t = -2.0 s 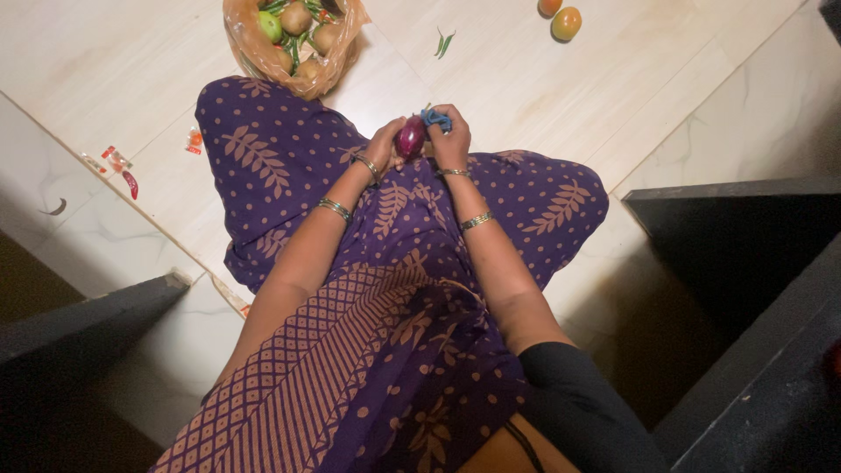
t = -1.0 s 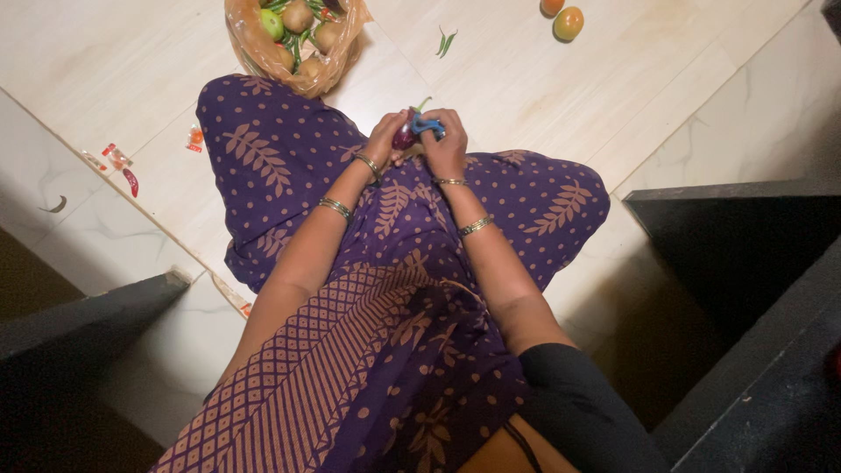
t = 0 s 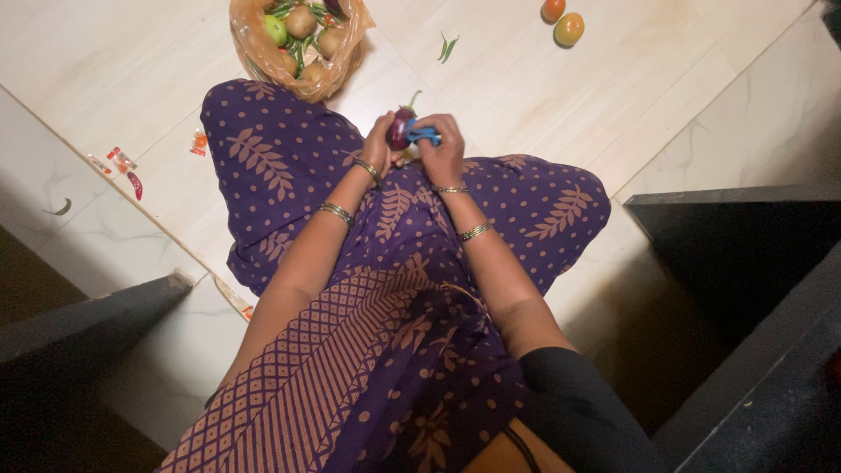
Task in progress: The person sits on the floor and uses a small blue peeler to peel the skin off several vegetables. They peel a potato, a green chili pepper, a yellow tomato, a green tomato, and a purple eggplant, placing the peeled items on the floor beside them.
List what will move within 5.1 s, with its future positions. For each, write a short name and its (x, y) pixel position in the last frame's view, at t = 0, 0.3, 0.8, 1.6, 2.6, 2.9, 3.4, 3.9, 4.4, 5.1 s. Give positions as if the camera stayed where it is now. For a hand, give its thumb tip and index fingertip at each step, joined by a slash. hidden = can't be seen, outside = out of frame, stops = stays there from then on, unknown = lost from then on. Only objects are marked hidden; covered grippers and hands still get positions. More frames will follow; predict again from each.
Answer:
small blue cloth: (423, 134) (426, 124) (406, 146) (395, 150) (415, 130) (393, 152) (432, 123) (415, 132) (398, 154) (406, 144)
left hand: (388, 114)/(400, 121) (402, 117)/(409, 123) (390, 102)/(400, 109) (383, 103)/(393, 108) (390, 106)/(409, 116) (375, 101)/(396, 113) (400, 113)/(413, 119) (388, 107)/(406, 119) (384, 101)/(395, 116) (381, 102)/(395, 105)
right hand: (423, 133)/(417, 126) (429, 128)/(422, 117) (409, 142)/(399, 138) (397, 151)/(391, 141) (416, 132)/(409, 124) (394, 149)/(388, 142) (429, 122)/(428, 117) (415, 129)/(410, 126) (399, 153)/(393, 145) (406, 138)/(400, 137)

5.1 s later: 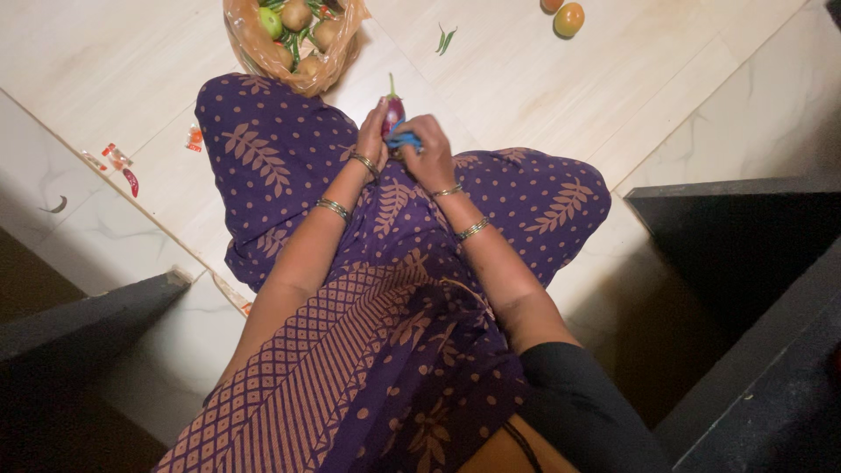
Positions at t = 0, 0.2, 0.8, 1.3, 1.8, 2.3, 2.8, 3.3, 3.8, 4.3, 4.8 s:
small purple eggplant: (393, 117) (391, 116) (411, 134) (391, 115) (409, 130) (392, 116) (401, 127) (397, 120) (397, 123) (394, 118) (408, 128)
small blue cloth: (405, 141) (396, 147) (439, 117) (399, 145) (437, 120) (404, 143) (422, 132) (416, 140) (420, 131) (396, 150) (439, 122)
left hand: (379, 98)/(393, 101) (378, 97)/(392, 103) (408, 112)/(418, 125) (379, 94)/(394, 103) (405, 111)/(411, 120) (387, 99)/(394, 104) (394, 106)/(407, 118) (394, 106)/(399, 111) (391, 104)/(402, 115) (383, 101)/(395, 107) (401, 109)/(414, 119)
right hand: (405, 134)/(398, 133) (397, 145)/(391, 139) (430, 117)/(434, 109) (399, 144)/(396, 140) (430, 120)/(431, 112) (402, 140)/(401, 138) (419, 131)/(416, 125) (415, 137)/(411, 131) (419, 131)/(415, 123) (397, 148)/(393, 139) (431, 120)/(432, 112)

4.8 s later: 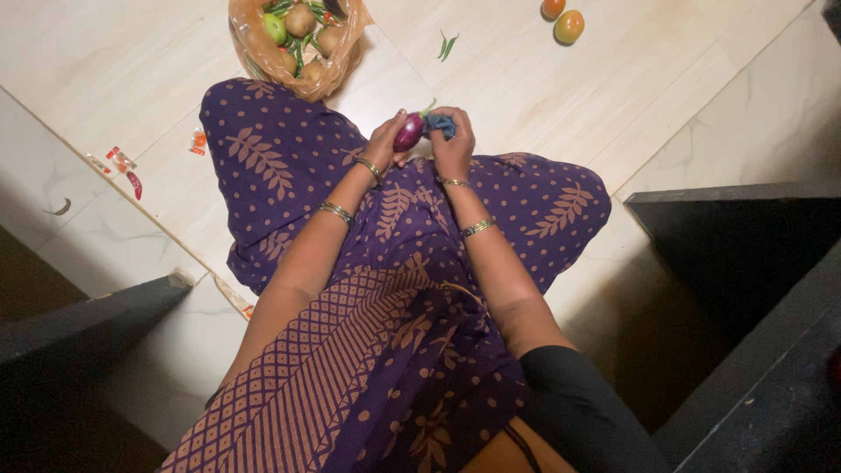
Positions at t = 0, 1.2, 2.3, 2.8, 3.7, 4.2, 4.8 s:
small purple eggplant: (409, 131) (413, 134) (414, 138) (393, 122) (394, 126) (392, 123) (402, 129)
small blue cloth: (440, 126) (441, 123) (442, 126) (406, 150) (422, 120) (426, 121) (438, 115)
left hand: (402, 113)/(415, 122) (409, 116)/(414, 128) (415, 119)/(419, 141) (378, 104)/(393, 113) (379, 103)/(404, 113) (375, 104)/(396, 106) (388, 107)/(407, 116)
right hand: (432, 124)/(433, 116) (431, 124)/(433, 118) (434, 129)/(438, 119) (403, 151)/(401, 142) (415, 126)/(418, 123) (427, 122)/(427, 115) (432, 113)/(439, 95)

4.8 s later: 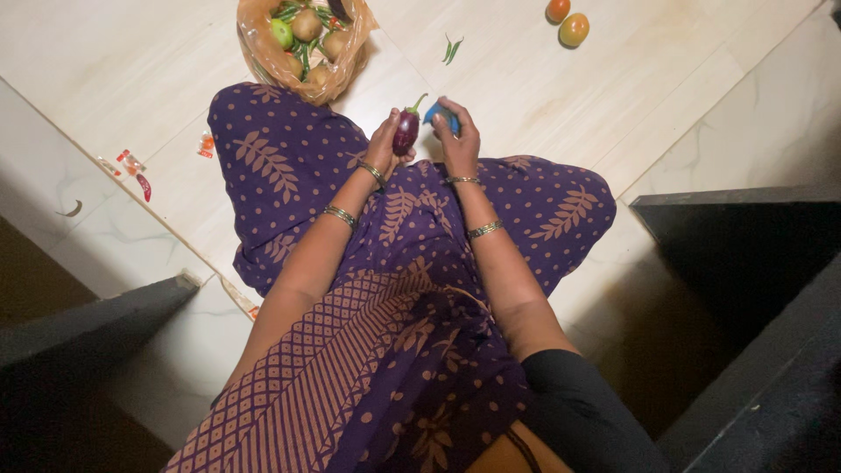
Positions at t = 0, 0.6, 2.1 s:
small blue cloth: (442, 117) (429, 116) (425, 126)
right hand: (436, 115)/(443, 98) (424, 121)/(427, 110) (424, 133)/(420, 118)

